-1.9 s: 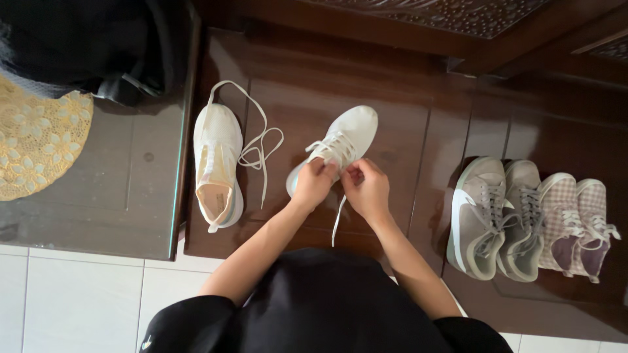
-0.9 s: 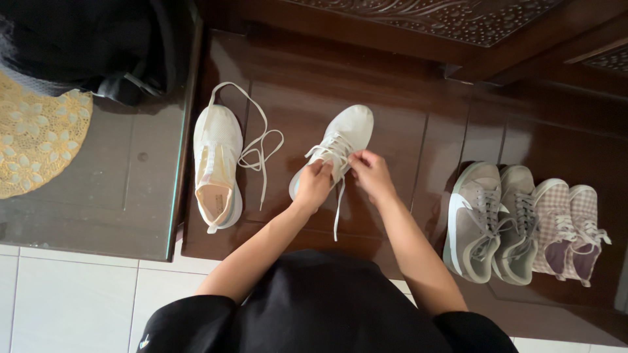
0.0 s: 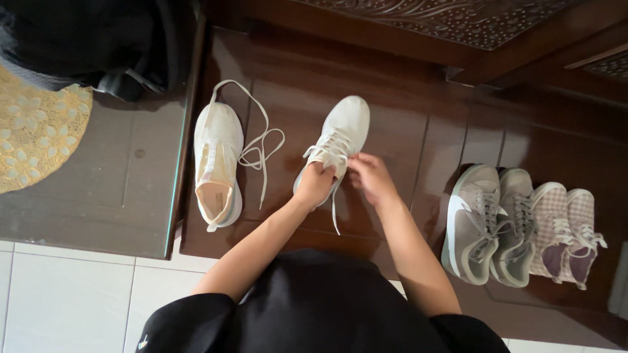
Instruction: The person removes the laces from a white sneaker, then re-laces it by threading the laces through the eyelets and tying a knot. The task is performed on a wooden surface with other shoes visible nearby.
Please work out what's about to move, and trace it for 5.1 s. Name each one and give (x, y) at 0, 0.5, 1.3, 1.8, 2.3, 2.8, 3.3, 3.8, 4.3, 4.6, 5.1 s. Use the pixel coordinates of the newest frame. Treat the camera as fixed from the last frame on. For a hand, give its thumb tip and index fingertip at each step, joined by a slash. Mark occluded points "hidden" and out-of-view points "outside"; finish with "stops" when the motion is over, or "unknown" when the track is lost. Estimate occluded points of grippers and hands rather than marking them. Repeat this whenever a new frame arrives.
white sneaker: (334, 146) (337, 154) (338, 153) (337, 152) (336, 156) (337, 156) (336, 157) (329, 172) (328, 174) stops
white shoelace: (335, 154) (340, 159) (340, 159) (345, 159) (349, 172) (344, 177) (344, 176) (340, 177) (350, 188) (348, 187) (338, 181)
left hand: (333, 167)/(334, 173) (336, 171)/(341, 173) (337, 166)/(339, 175) (334, 167)/(335, 180) (351, 162)/(353, 161) (356, 157)/(352, 160) (356, 147)/(348, 149) (342, 157)/(338, 161) (347, 172)/(342, 171) (348, 174)/(340, 171) (344, 174)/(343, 179)
right hand: (350, 160)/(348, 163) (360, 155)/(363, 157) (344, 169)/(346, 169) (366, 159)/(364, 162) (360, 165)/(360, 165) (340, 181)/(346, 179) (342, 179)/(345, 178) (351, 188)/(351, 187) (365, 197)/(364, 205) (358, 198)/(358, 193) (355, 190)/(355, 184)

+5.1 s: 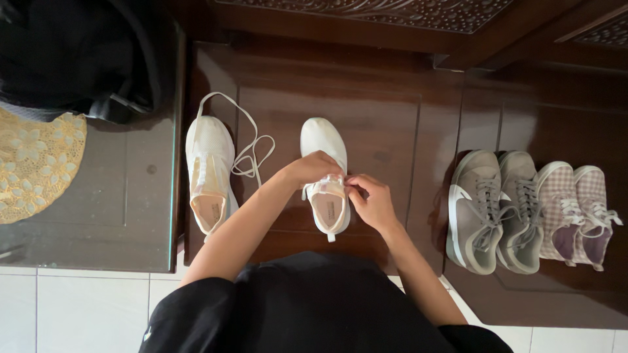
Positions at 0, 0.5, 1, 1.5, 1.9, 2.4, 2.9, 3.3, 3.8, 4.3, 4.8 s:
white sneaker: (326, 176) (326, 180) (325, 180) (322, 187) (322, 189) (321, 189) (322, 189) (324, 177) stops
white shoelace: (332, 181) (335, 188) (341, 183) (332, 190) (334, 194) (346, 196) (348, 198) (335, 188) (325, 174) (319, 179) (318, 180)
left hand: (338, 174)/(338, 179) (346, 183)/(339, 182) (346, 180)/(346, 179) (341, 177)/(344, 181) (341, 182)/(339, 184) (340, 179)/(341, 180) (325, 195)/(330, 172) (309, 191)/(309, 163) (307, 191)/(306, 170) (308, 199)/(301, 197) (328, 215)/(329, 214)
right hand: (348, 189)/(347, 183) (349, 190)/(349, 180) (353, 187)/(351, 181) (349, 194)/(347, 188) (351, 197)/(347, 198) (375, 207)/(378, 208) (376, 210)/(376, 212) (366, 205)/(368, 204) (332, 190)/(337, 190) (337, 188)/(339, 187) (341, 194)/(343, 189)

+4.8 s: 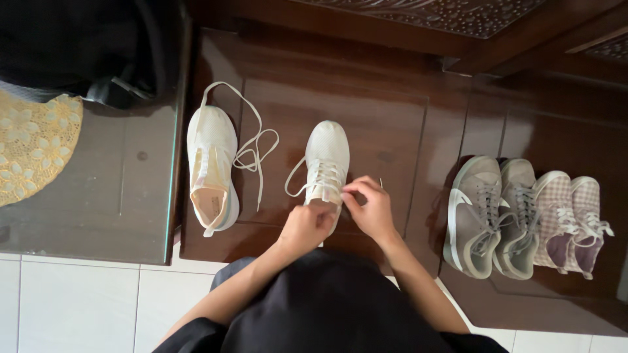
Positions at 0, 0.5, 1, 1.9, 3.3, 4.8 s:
white shoelace: (322, 178) (320, 168) (320, 164) (326, 171) (328, 183) (319, 191)
left hand: (330, 215)/(330, 214) (326, 191)/(317, 193) (315, 184)/(315, 183) (309, 188)/(316, 177) (321, 196)/(317, 190) (298, 208)/(296, 205)
right hand: (344, 194)/(346, 188) (330, 185)/(333, 183) (327, 189)/(322, 185) (328, 186)/(332, 187) (343, 188)/(343, 186) (331, 192)/(329, 185)

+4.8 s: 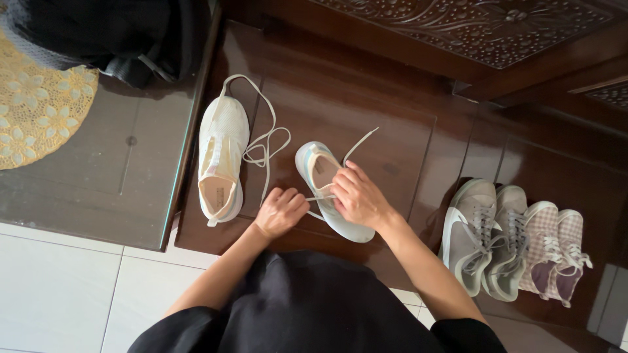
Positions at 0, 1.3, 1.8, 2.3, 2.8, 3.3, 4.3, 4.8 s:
white sneaker: (335, 192) (336, 201) (337, 198) (340, 199) (350, 203) (350, 203) (349, 174) (352, 174)
white shoelace: (325, 197) (348, 201) (371, 191) (376, 191) (366, 184) (370, 193) (349, 195) (348, 193)
left hand: (302, 211)/(300, 208) (338, 185)/(339, 178) (333, 181)/(335, 172) (337, 193)/(351, 193) (387, 161)/(386, 161) (404, 166)/(400, 155) (339, 185)/(342, 184) (336, 176)/(338, 183)
right hand: (336, 199)/(335, 192) (367, 202)/(370, 197) (446, 165)/(447, 164) (450, 160)/(474, 139) (417, 142)/(415, 138) (408, 150)/(407, 145) (349, 191)/(347, 195) (346, 192)/(343, 193)

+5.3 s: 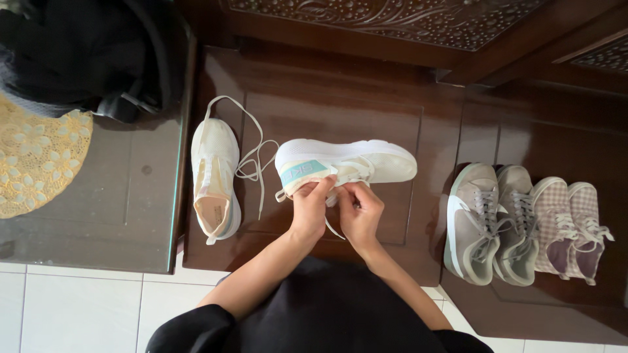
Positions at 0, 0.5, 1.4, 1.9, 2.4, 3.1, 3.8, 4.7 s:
white sneaker: (341, 168) (332, 171) (327, 197) (328, 201) (327, 200) (326, 200) (334, 207) (335, 208)
white shoelace: (343, 186) (336, 192) (343, 183) (332, 198) (339, 200) (338, 201) (345, 208) (346, 211)
left hand: (330, 178)/(334, 178) (325, 177)/(330, 181) (327, 178)/(325, 187) (323, 194)/(322, 190) (338, 196)/(336, 190) (337, 201)/(332, 196) (339, 222)/(339, 214) (346, 222)/(347, 217)
right hand: (339, 187)/(340, 186) (335, 188)/(344, 168) (434, 111)/(431, 113) (335, 191)/(335, 186) (340, 197)/(346, 189) (341, 194)/(341, 187) (352, 200)/(354, 200) (353, 205)/(350, 210)

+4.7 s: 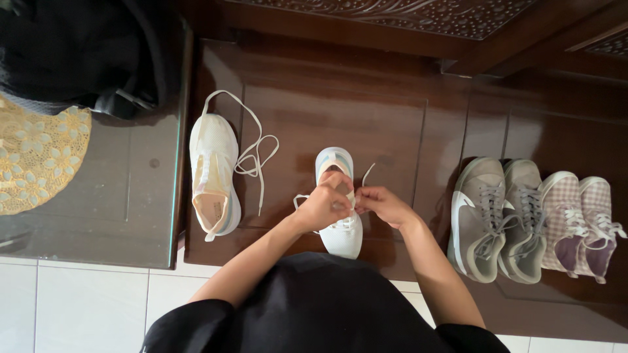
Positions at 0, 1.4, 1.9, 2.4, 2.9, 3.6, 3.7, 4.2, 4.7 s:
left hand: (349, 216)/(350, 212) (348, 209)/(351, 207) (346, 203)/(345, 202) (349, 204)/(343, 203) (345, 214)/(345, 210) (347, 206)/(347, 201) (349, 200)/(349, 195) (343, 211)/(345, 204) (332, 208)/(342, 197)
right hand: (357, 199)/(354, 205) (357, 194)/(365, 188) (358, 192)/(356, 192) (352, 200)/(353, 198) (357, 197)/(359, 194) (370, 193)/(369, 186) (367, 189)/(359, 184) (356, 199)/(352, 196) (366, 193)/(366, 196)

